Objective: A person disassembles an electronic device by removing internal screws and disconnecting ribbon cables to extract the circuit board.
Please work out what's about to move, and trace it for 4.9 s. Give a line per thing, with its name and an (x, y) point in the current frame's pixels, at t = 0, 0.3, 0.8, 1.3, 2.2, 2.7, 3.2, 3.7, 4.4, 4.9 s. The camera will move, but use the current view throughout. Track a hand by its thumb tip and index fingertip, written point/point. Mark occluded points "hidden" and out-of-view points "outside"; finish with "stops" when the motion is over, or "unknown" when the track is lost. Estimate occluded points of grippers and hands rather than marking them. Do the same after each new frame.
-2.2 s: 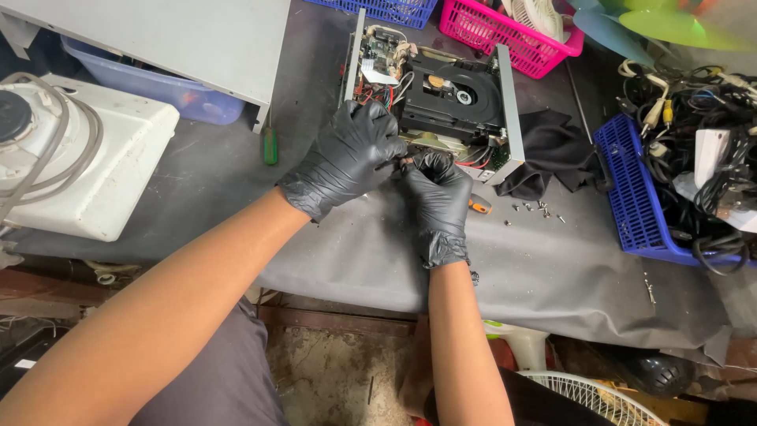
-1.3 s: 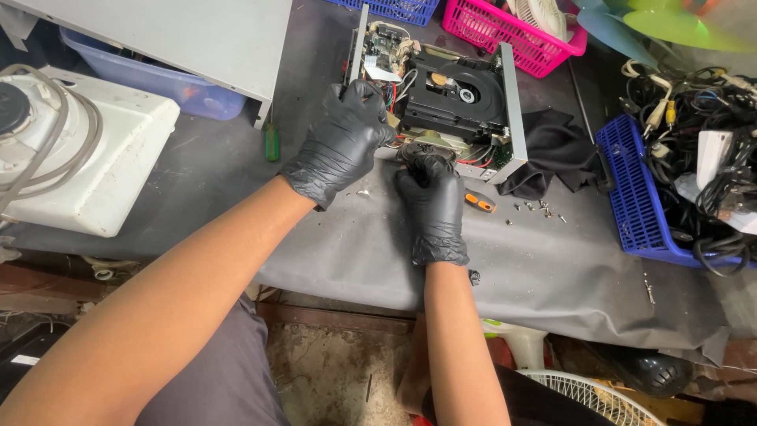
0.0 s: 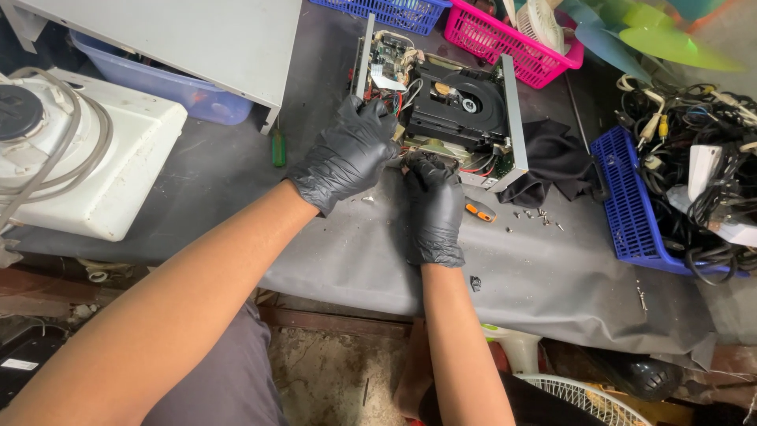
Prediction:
left hand: (397, 158)/(389, 138) (396, 163)/(395, 140) (391, 161)/(391, 138) (391, 154)/(388, 144) (380, 154)/(378, 156) (387, 155)/(385, 152) (384, 154)/(382, 156) (385, 155)/(378, 159) (382, 157)/(379, 159) (413, 158)/(413, 143)
right hand: (403, 168)/(406, 160) (403, 166)/(407, 164) (400, 161)/(407, 172) (401, 168)/(408, 177) (401, 164)/(409, 170) (398, 164)/(408, 168) (394, 169)/(413, 166) (394, 167)/(402, 175) (400, 171)/(406, 166) (406, 170)/(413, 161)

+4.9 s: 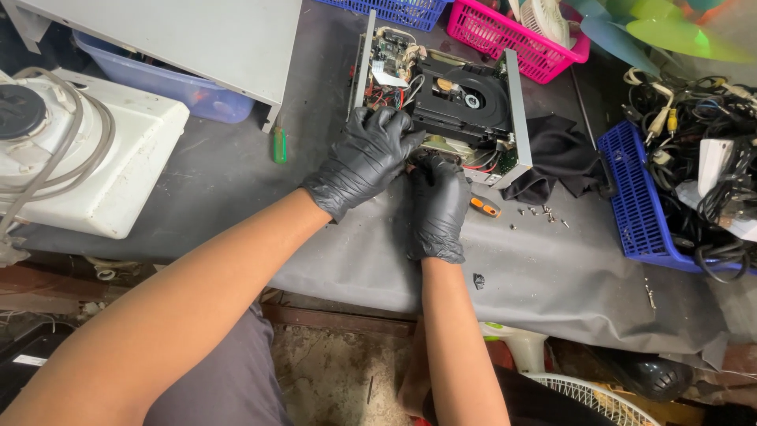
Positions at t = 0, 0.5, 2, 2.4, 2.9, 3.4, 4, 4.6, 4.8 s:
left hand: (415, 152)/(414, 138) (401, 150)/(403, 151) (399, 154)/(399, 150) stops
right hand: (408, 165)/(416, 156) (404, 165)/(414, 155) (404, 165)/(406, 158) (409, 162)/(411, 153) (394, 172)/(402, 164) (400, 181)/(399, 169) (408, 164)/(414, 163) (407, 164)/(411, 162) (403, 164)/(408, 161)

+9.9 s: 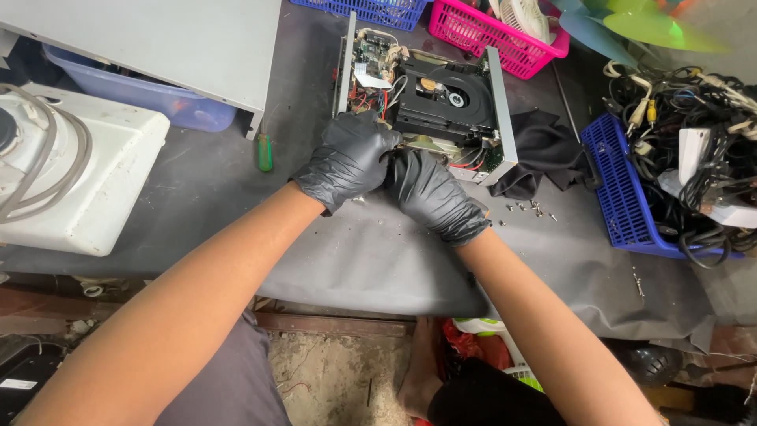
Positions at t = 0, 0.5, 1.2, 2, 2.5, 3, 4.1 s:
right hand: (377, 167)/(388, 175) (391, 175)/(399, 178) (401, 168)/(406, 162) (398, 165)/(406, 164) (401, 160)/(408, 161) (402, 164)/(410, 162) (389, 165)/(394, 161)

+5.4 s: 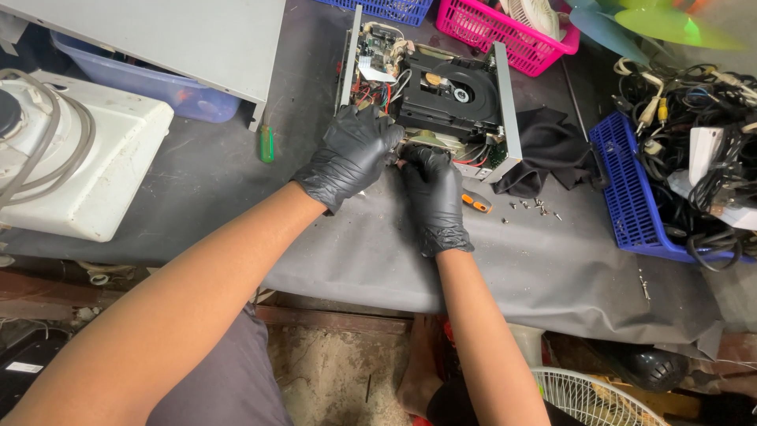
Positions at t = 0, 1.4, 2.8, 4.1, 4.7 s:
left hand: (389, 156)/(387, 142) (387, 153)/(387, 146) (383, 160)/(387, 147) (382, 152)/(405, 137) (381, 157)/(401, 144)

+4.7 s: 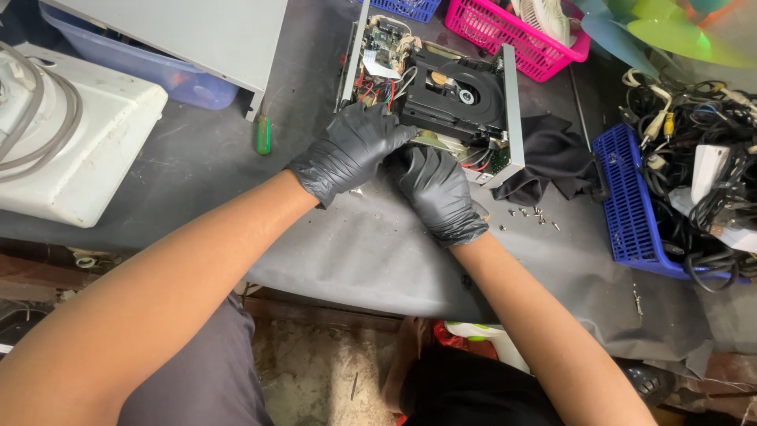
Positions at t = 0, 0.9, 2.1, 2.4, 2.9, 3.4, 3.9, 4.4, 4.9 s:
orange and black screwdriver: (481, 213) (481, 213) (481, 213) (481, 213) (469, 207) (458, 201) (470, 205) (468, 205) (463, 204)
left hand: (379, 152)/(401, 139) (379, 141)/(399, 137) (377, 138)/(399, 137) (386, 147)/(406, 137) (397, 166)/(409, 134) (381, 138)/(396, 127) (394, 167)/(381, 167) (382, 159)/(380, 160) (381, 149)/(376, 147)
right hand: (405, 163)/(412, 150) (392, 161)/(398, 146) (396, 165)/(403, 158) (397, 162)/(406, 157) (400, 167)/(406, 157) (450, 210)/(454, 184) (455, 207)/(452, 175) (443, 206)/(449, 176) (444, 203)/(451, 177)

